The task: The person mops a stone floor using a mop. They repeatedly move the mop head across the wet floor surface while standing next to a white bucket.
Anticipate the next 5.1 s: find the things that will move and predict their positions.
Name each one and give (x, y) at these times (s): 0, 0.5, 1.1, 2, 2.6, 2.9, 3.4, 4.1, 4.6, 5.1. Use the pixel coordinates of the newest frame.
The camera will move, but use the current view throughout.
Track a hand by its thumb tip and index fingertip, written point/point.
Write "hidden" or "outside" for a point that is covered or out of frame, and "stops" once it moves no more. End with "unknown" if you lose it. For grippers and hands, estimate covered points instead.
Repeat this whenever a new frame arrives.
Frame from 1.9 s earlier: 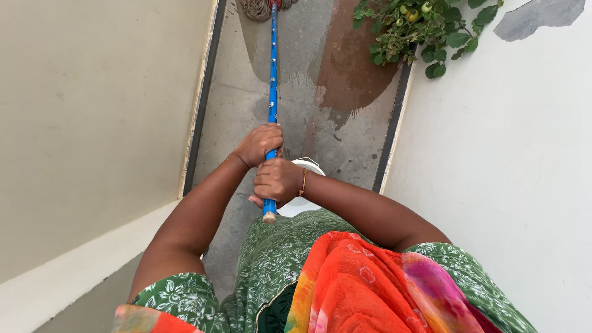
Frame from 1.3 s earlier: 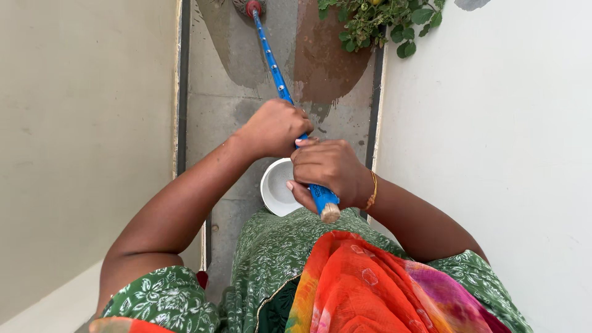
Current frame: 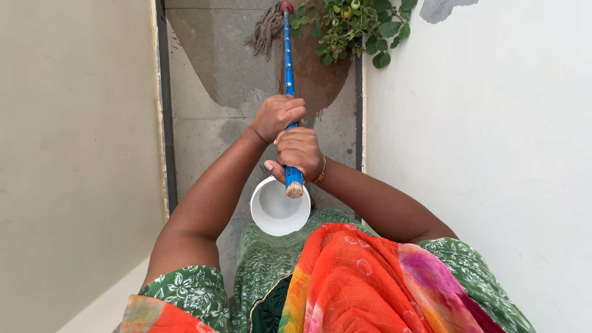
blue-handled string mop: (289, 67) (303, 66) (289, 119) (279, 128) (231, 139) (208, 164) (175, 220) (185, 140) (189, 191) (180, 135)
left hand: (302, 126)/(294, 119) (307, 120)/(308, 112) (320, 208)/(315, 198) (305, 189)/(296, 179) (233, 179)/(232, 165) (221, 201)/(212, 202) (244, 286)/(234, 280) (251, 184)/(242, 181) (269, 243)/(257, 237) (236, 176)/(224, 174)
right hand: (269, 163)/(289, 165) (285, 156)/(301, 149) (288, 274)/(316, 255) (273, 264)/(298, 245) (187, 227)/(210, 212) (168, 286)/(186, 266) outside (231, 252)/(243, 233) (250, 320)/(265, 304) (209, 229)/(224, 220)

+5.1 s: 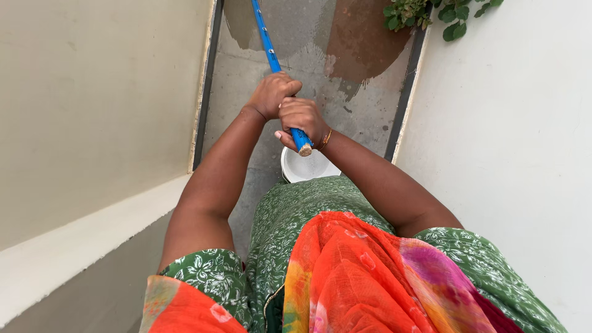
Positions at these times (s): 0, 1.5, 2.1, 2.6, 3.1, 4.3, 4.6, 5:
blue-handled string mop: (265, 35) (393, 136) (380, 75) (403, 144) (360, 50) (377, 107) (364, 51) (408, 130)
left hand: (296, 104)/(286, 98) (393, 204)/(378, 204) (370, 142)/(370, 139) (375, 226)/(374, 215) (342, 122)/(345, 117) (358, 186)/(355, 177) (338, 115)/(345, 109) (385, 196)/(383, 183)
right hand: (276, 138)/(293, 132) (382, 293)/(401, 283) (375, 177)/(384, 176) (389, 294)/(409, 282) (333, 158)/(345, 154) (347, 233)/(365, 227) (331, 149)/(341, 145) (392, 247)/(417, 244)

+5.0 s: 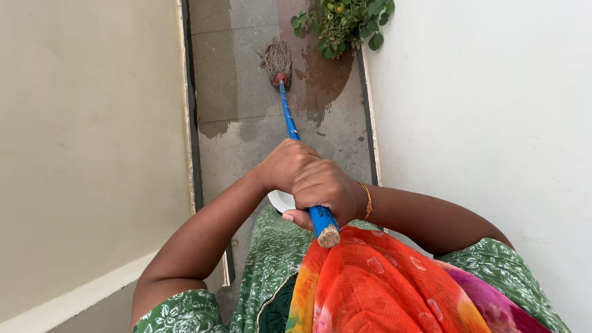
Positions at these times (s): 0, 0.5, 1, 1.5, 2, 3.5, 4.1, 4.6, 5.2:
blue-handled string mop: (290, 120) (282, 99) (288, 61) (298, 99) (264, 47) (261, 37) (259, 81) (287, 86) (320, 153)
left hand: (312, 183)/(306, 172) (306, 165)/(299, 160) (306, 124)/(305, 118) (327, 171)/(317, 162) (283, 109)/(280, 105) (271, 98)/(272, 91) (293, 161)/(291, 147) (302, 152)/(297, 147) (342, 226)/(343, 212)
right hand: (290, 213)/(312, 206) (278, 195)/(295, 186) (290, 147)/(304, 138) (300, 217)/(317, 192) (261, 121)/(269, 119) (245, 105)/(253, 104) (243, 164)/(265, 164) (270, 173)/(286, 171) (318, 265)/(337, 271)

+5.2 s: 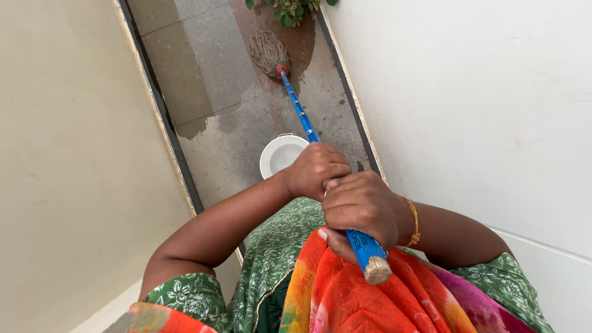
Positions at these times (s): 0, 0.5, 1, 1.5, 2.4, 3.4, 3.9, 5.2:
blue-handled string mop: (301, 113) (314, 117) (309, 102) (322, 190) (333, 232) (370, 229) (357, 189) (337, 236)
left hand: (342, 184)/(339, 170) (338, 190)/(330, 179) (334, 171)/(331, 167) (384, 279)/(375, 264) (349, 295)/(340, 282) (423, 319)/(415, 307) (376, 240)/(371, 231) (366, 326)/(357, 311)
right hand: (326, 223)/(347, 223) (315, 254)/(337, 228) (320, 196)/(329, 195) outside outside outside (367, 287)/(377, 287) outside

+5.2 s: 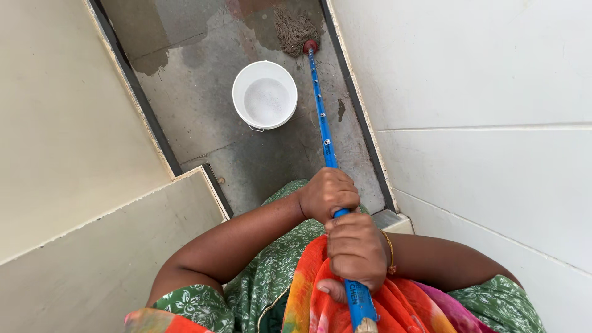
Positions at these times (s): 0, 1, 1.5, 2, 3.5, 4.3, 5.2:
blue-handled string mop: (321, 113) (348, 108) (330, 54) (351, 81) (302, 99) (251, 118) (224, 121)
left hand: (351, 214)/(343, 201) (389, 201)/(384, 187) (346, 124)/(342, 118) (377, 170)/(374, 157) (340, 189)/(331, 177) (304, 200)/(293, 191) (280, 197)/(269, 193)
right hand: (317, 280)/(338, 262) (392, 255)/(407, 245) (340, 150)/(350, 149) (374, 220)/(388, 202) (326, 257)/(343, 231) (282, 278)/(302, 252) (254, 279)/(272, 254)

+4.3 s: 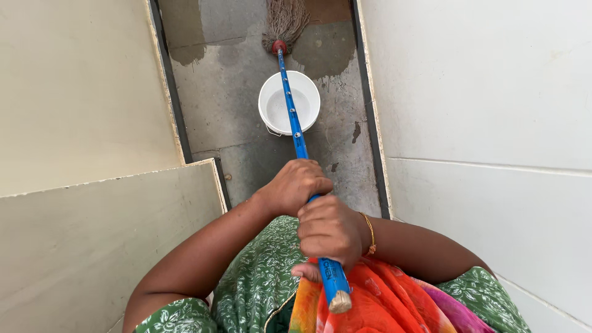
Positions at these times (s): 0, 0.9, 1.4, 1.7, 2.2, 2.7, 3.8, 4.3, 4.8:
blue-handled string mop: (291, 109) (265, 107) (245, 20) (228, 15) (219, 13) (214, 35) (233, 59) (218, 69) (215, 60)
left hand: (320, 199)/(312, 188) (299, 191)/(288, 186) (284, 94)/(278, 90) (283, 118)/(273, 108) (277, 89)/(269, 81) (255, 114)/(254, 108) (290, 152)/(286, 141) (273, 146)/(268, 141) (259, 136)/(254, 130)
right hand: (295, 261)/(318, 241) (266, 258)/(288, 238) (264, 105)/(271, 104) (247, 148)/(269, 137) (234, 105)/(254, 99) (222, 148)/(241, 134) (282, 197)/(301, 169) (257, 188)/(271, 171) (243, 173)/(260, 157)

